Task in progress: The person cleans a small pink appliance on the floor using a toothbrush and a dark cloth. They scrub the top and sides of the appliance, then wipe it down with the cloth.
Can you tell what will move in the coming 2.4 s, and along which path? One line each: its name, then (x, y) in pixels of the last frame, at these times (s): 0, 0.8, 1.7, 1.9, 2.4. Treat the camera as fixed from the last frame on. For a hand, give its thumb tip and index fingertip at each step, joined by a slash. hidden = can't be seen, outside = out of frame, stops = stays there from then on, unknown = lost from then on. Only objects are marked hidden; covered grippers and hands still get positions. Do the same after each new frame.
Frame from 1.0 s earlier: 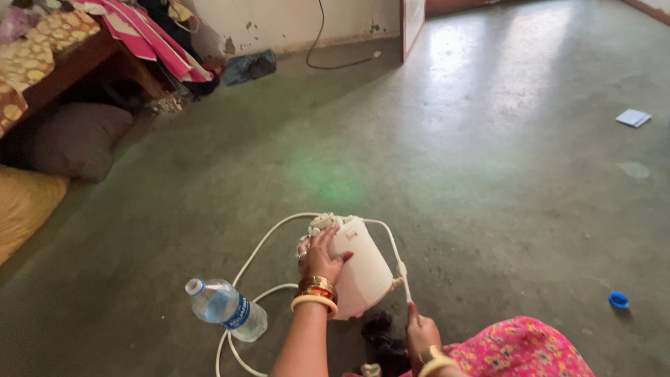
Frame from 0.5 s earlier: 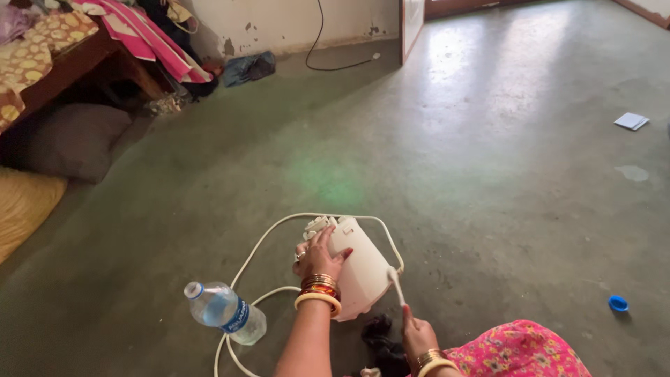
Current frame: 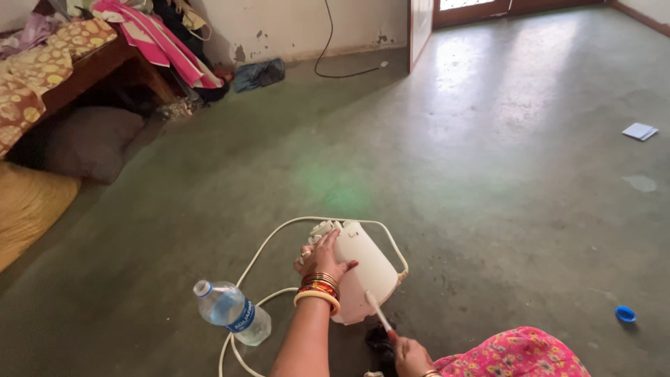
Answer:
small pink appliance: (359, 272) (358, 273) (351, 286) (358, 282) (357, 274)
white and purple toothbrush: (382, 318) (405, 300) stops
dark cloth: (380, 343) (380, 343) (347, 246) (330, 247) (343, 280)
left hand: (357, 268)/(336, 231) (351, 265)/(336, 232) (340, 257)/(319, 236) (331, 248)/(316, 232) (333, 237)/(316, 229)
right hand: (396, 325)/(399, 337) (413, 318)/(422, 311) (356, 249)/(352, 233) (337, 269)/(338, 238) (353, 309)/(346, 280)

